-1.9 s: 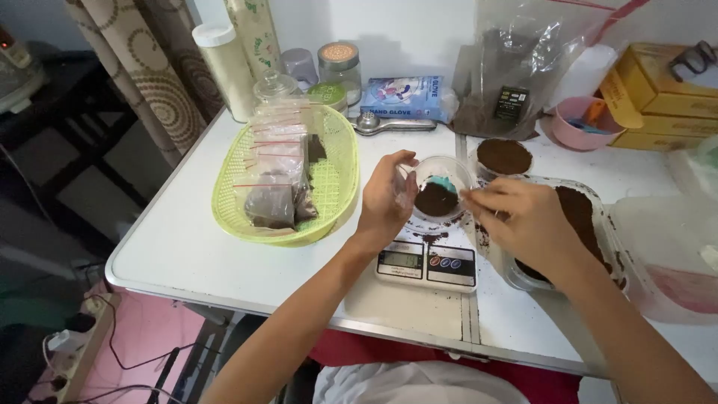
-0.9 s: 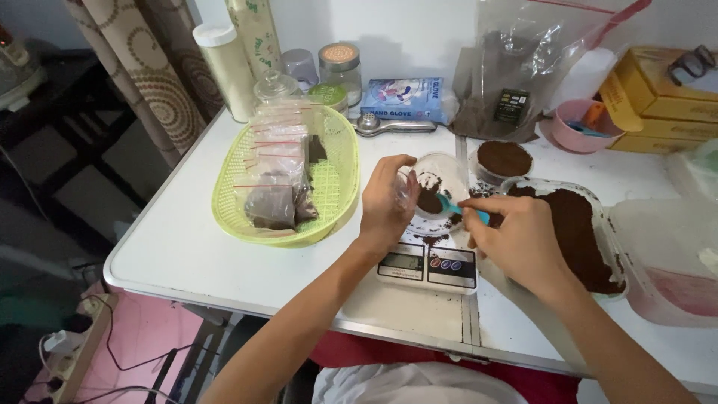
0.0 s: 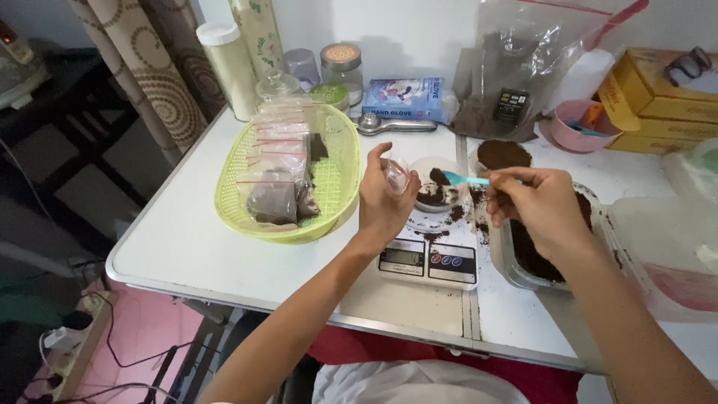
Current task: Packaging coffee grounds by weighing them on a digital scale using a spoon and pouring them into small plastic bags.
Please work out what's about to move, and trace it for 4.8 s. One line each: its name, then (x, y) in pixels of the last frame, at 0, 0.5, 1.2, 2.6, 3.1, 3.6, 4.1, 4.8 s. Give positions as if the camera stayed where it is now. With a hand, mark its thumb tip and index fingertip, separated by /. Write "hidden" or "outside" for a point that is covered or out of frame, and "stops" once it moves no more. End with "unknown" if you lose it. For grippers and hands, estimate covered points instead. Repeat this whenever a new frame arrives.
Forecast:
teal plastic spoon: (471, 180) (453, 167) (455, 159) (474, 171) (456, 180) (462, 172) (464, 181) (469, 187)
left hand: (416, 174)/(390, 146) (418, 182)/(402, 148) (408, 178)/(397, 150) (418, 173)/(409, 159) stops
right hand: (494, 177)/(486, 177) (472, 161)/(465, 162) (467, 159)/(462, 153) (488, 178)/(480, 172) (469, 193)/(463, 185) (478, 189)/(473, 181) (474, 207)/(469, 197) (478, 199)/(473, 191)

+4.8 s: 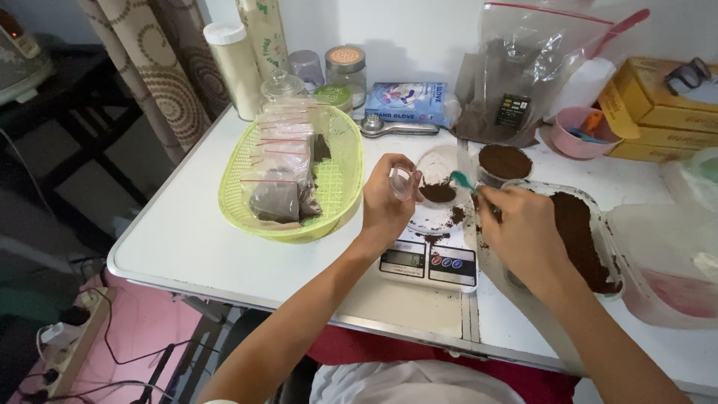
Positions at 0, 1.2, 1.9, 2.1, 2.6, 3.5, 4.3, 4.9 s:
teal plastic spoon: (471, 190) (469, 189) (477, 175) (470, 170) (443, 176) (457, 159) (599, 241) (599, 241)
clear plastic weighing cup: (442, 176) (437, 186) (437, 186) (437, 186) (437, 186) (437, 186) (497, 194) (609, 169)
small clear zip bag: (402, 182) (399, 179) (397, 180) (398, 180) (401, 184) (403, 182) (450, 179) (532, 163)
left hand: (418, 172)/(413, 166) (421, 176)/(401, 154) (416, 173)/(402, 154) (421, 179)/(402, 155) (425, 187)/(403, 157) (424, 185)/(404, 160) (474, 179)/(468, 159) (559, 162)/(554, 149)
right hand: (480, 202)/(476, 194) (490, 194)/(484, 188) (500, 181)/(489, 177) (495, 172)/(483, 172) (469, 177)/(461, 172) (481, 165)/(472, 146) (621, 216)/(639, 169) (615, 199)/(717, 129)

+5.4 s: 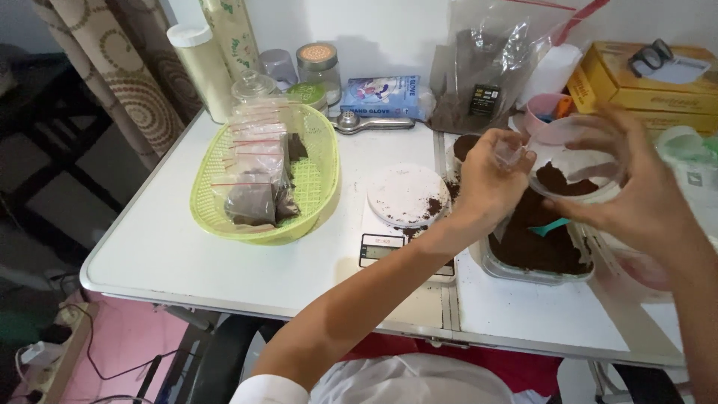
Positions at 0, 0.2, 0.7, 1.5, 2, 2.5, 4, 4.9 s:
clear plastic weighing cup: (577, 159) (586, 154) (601, 135) (574, 136) (568, 85) (411, 179) (396, 187) (396, 187)
small clear zip bag: (508, 155) (507, 158) (537, 171) (556, 162) (490, 148) (383, 142) (356, 170) (235, 185)
left hand: (531, 153)/(519, 143) (535, 152)/(522, 141) (556, 188)/(531, 125) (580, 188)/(533, 114) (527, 163)/(484, 94) (417, 127)/(380, 74) (347, 145)/(336, 108) (202, 151)/(178, 125)
right hand: (547, 207)/(593, 101) (555, 208)/(589, 111) (591, 182)/(586, 92) (612, 158)/(546, 109) (525, 133)/(581, 32) (387, 205)/(415, 153) (366, 133)/(372, 137) (256, 157)/(263, 161)

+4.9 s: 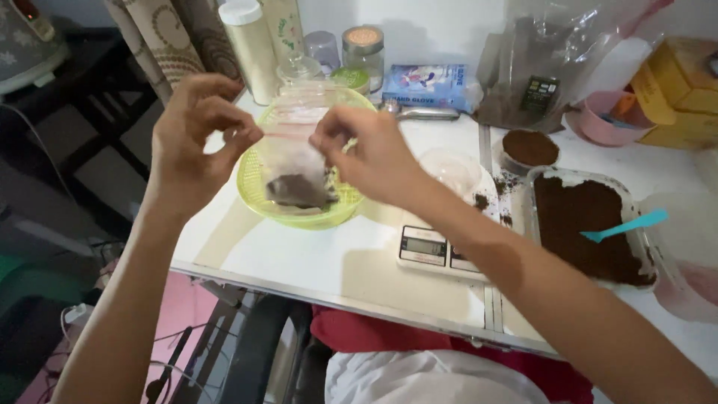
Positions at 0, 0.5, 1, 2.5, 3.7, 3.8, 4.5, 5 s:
teal plastic spoon: (624, 228) (624, 228) (624, 228) (620, 184) (628, 204) (627, 201) (486, 145) (544, 139)
small clear zip bag: (291, 166) (281, 183) (277, 185) (305, 196) stops
left hand: (262, 130)/(243, 102) (258, 165)/(257, 144) (276, 205)/(295, 177) (411, 149)/(428, 132) (405, 152)/(426, 154) stops
right hand: (313, 139)/(320, 144) (302, 197)/(302, 185) (293, 182)/(294, 168) (638, 184)/(639, 177) (633, 202)/(621, 201) (633, 199)/(621, 197) (494, 151)/(490, 150) (565, 134)/(555, 125)

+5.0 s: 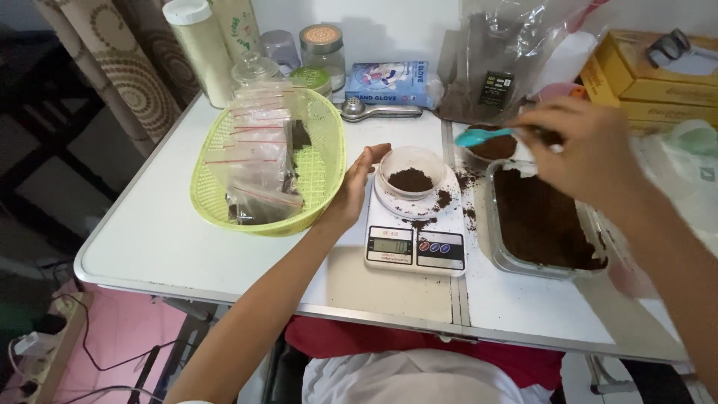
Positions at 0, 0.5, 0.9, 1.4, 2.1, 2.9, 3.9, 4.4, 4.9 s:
teal plastic spoon: (503, 132) (547, 189) (553, 213) (578, 192) (508, 142) (536, 136) (574, 182) (513, 129) (529, 123)
right hand: (522, 127)/(513, 119) (552, 190)/(544, 184) (565, 211)/(548, 215) (580, 189)/(571, 193) (517, 144)/(505, 150) (538, 134)/(549, 128) (580, 152)/(579, 183) (527, 104)/(515, 125) (549, 102)/(534, 113)

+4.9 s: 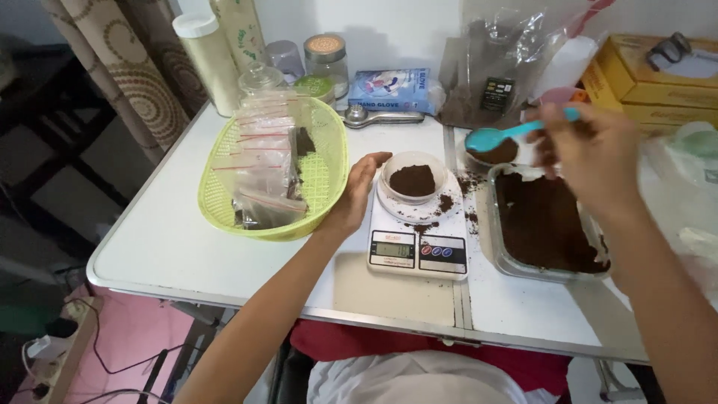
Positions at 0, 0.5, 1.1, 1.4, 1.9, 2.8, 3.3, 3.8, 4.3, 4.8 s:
teal plastic spoon: (519, 129) (589, 202) (574, 208) (580, 200) (570, 180) (517, 147) (560, 206) (570, 208) (576, 223) (576, 223)
left hand: (369, 159)/(391, 156) (369, 159)/(392, 159) (379, 163)/(401, 154) (363, 157)/(384, 150) (364, 159)/(387, 156) (367, 159)/(390, 158) (365, 159)/(390, 157) (366, 159)/(391, 157) (397, 169)/(412, 142) (414, 162)/(440, 131)
right hand: (544, 108)/(530, 119) (600, 169)/(595, 203) (580, 177)/(577, 204) (598, 167)/(585, 192) (603, 149)/(585, 171) (544, 138)/(533, 138) (570, 173)/(566, 202) (572, 178)/(579, 212) (673, 231)/(693, 227) (667, 245)/(650, 252)

